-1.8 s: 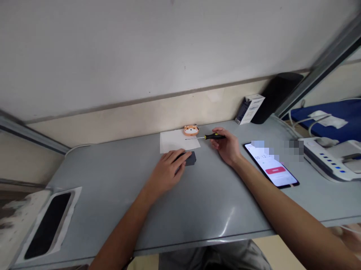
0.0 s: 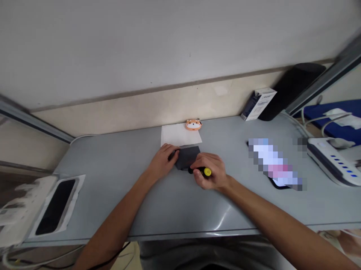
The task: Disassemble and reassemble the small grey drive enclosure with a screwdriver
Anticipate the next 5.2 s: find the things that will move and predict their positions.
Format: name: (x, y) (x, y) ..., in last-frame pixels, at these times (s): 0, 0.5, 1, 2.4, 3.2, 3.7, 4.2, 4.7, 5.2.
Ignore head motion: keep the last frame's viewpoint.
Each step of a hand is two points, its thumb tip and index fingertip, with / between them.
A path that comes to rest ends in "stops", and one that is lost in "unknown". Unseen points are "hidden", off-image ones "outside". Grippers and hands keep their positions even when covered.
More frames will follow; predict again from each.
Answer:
black and yellow screwdriver: (201, 172) (213, 147) (216, 136) (217, 134) (207, 144) (201, 159) (214, 148) (220, 138) (225, 132)
grey enclosure cover with red lettering: (187, 157) (189, 157) (187, 157) (187, 164) (176, 168) (177, 168) (179, 170) (175, 167) (175, 167)
left hand: (178, 151)/(181, 152) (188, 164)/(185, 158) (171, 140)/(173, 142) (178, 158)/(182, 153) (180, 157)/(184, 155) (180, 157)/(183, 156) (190, 168)/(190, 161) (173, 141)/(174, 143) (166, 140)/(169, 137)
right hand: (193, 167)/(193, 173) (218, 134)/(213, 145) (225, 121)/(219, 131) (222, 122)/(218, 130) (205, 135)/(206, 143) (196, 148)/(200, 158) (215, 134)/(212, 144) (227, 124)/(221, 132) (233, 119)/(226, 127)

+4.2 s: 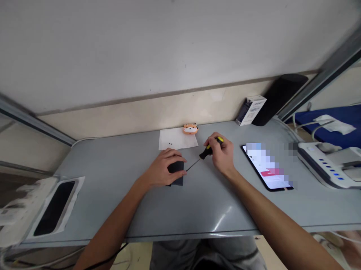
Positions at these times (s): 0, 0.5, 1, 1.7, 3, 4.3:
black and yellow screwdriver: (208, 151) (214, 142) (219, 137) (214, 155) (215, 149) (212, 144)
grey enclosure cover with red lettering: (175, 173) (172, 170) (172, 170) (185, 165) (204, 161) (204, 161)
left hand: (186, 170)/(187, 164) (171, 144)/(172, 147) (164, 143)/(167, 141) (181, 174)/(183, 154) (179, 177)/(184, 156) (185, 139)/(184, 143)
right hand: (208, 138)/(206, 147) (220, 129)/(215, 136) (226, 125)/(220, 132) (208, 145)/(214, 155) (211, 140)/(213, 149) (214, 131)/(212, 141)

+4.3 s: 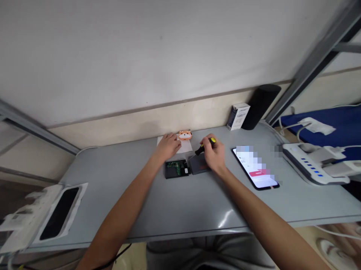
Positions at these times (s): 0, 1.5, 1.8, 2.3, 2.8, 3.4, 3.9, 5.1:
black and yellow screwdriver: (202, 149) (198, 154) (197, 154) (197, 155) (196, 156) (208, 143) (219, 141) (207, 144)
green circuit board: (179, 168) (183, 169) (183, 169) (183, 168) (183, 168) (180, 167) (182, 168) (188, 188)
left hand: (181, 146)/(180, 149) (181, 175)/(183, 169) (180, 176)/(183, 162) (180, 174)/(183, 161) (182, 174)/(183, 162) (180, 146)/(181, 148) (184, 171)/(184, 156) (165, 161)/(166, 164)
right hand: (203, 137)/(203, 146) (192, 148)/(194, 154) (191, 149)/(193, 154) (190, 150)/(194, 155) (190, 150)/(193, 156) (212, 132)/(209, 139) (227, 129)/(223, 135) (212, 132)/(209, 140)

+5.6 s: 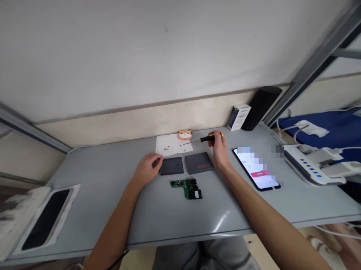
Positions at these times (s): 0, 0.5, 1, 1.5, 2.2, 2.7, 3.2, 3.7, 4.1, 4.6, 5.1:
black and yellow screwdriver: (207, 139) (205, 144) (210, 143) (213, 143) (206, 145) (205, 145) (204, 145) (204, 145) (204, 144) (205, 146) (211, 140)
left hand: (161, 158)/(163, 160) (160, 158)/(162, 160) (160, 161)/(163, 163) (161, 160)/(164, 162) (151, 157)/(154, 151) (150, 160)/(155, 152) (151, 160)/(159, 155) (151, 160)/(159, 159) (153, 160)/(160, 159) (155, 157)/(160, 157) (157, 162)/(160, 164)
right hand: (215, 128)/(210, 135) (211, 135)/(207, 140) (220, 136)/(215, 140) (224, 136)/(219, 140) (213, 135)/(208, 142) (211, 134)/(207, 142) (210, 135)/(206, 142) (211, 134)/(206, 142) (209, 135)/(206, 142) (210, 135)/(207, 142) (221, 131)/(216, 138)

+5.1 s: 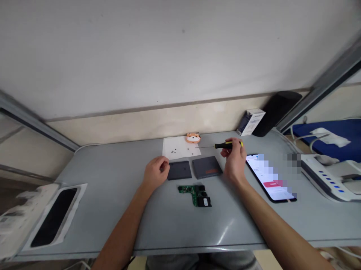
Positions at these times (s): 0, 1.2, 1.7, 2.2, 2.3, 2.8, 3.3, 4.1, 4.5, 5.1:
black and yellow screwdriver: (222, 146) (200, 157) (208, 186) (208, 166) (199, 158) (192, 159) (219, 131) (208, 150) (210, 146) (212, 146)
grey enclosure cover with red lettering: (207, 167) (201, 173) (208, 170) stops
green circuit board: (197, 195) (197, 195) (196, 196) (196, 179) (189, 172) stops
left hand: (164, 164)/(167, 167) (169, 166)/(171, 168) (166, 165)/(170, 162) (162, 169)/(166, 168) (164, 169)/(167, 170) (167, 171)/(170, 170) (183, 171)/(186, 157) (186, 180)/(189, 160) (186, 180)/(190, 163) (186, 176)/(187, 163)
right hand: (234, 137)/(227, 143) (198, 168)/(194, 163) (208, 204)/(201, 203) (200, 189)/(200, 182) (194, 181)/(194, 174) (189, 180)/(189, 172) (218, 131)/(210, 133) (208, 142)/(205, 149) (223, 134)/(213, 143) (223, 133)/(213, 143)

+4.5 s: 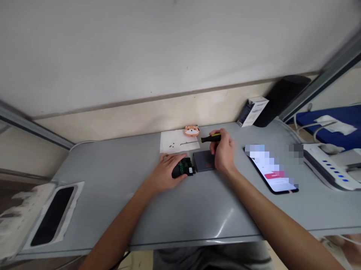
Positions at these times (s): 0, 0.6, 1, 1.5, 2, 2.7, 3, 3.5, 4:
black and yellow screwdriver: (209, 139) (211, 138) (205, 143) (204, 145) (204, 144) (200, 148) (199, 147) (193, 147) (197, 143)
left hand: (184, 174)/(188, 157) (184, 171)/(185, 157) (177, 159)/(178, 156) (177, 158)/(176, 159) (181, 161)/(180, 156) (184, 173)/(186, 158) (185, 173)/(186, 162) (186, 174)/(187, 167) (186, 176)/(187, 169)
right hand: (222, 125)/(211, 136) (222, 125)/(211, 136) (217, 127)/(206, 140) (215, 128)/(205, 142) (210, 133)/(206, 136) (192, 145)/(195, 145) (192, 145)/(195, 146) (183, 149)/(190, 149) (200, 132)/(190, 138)

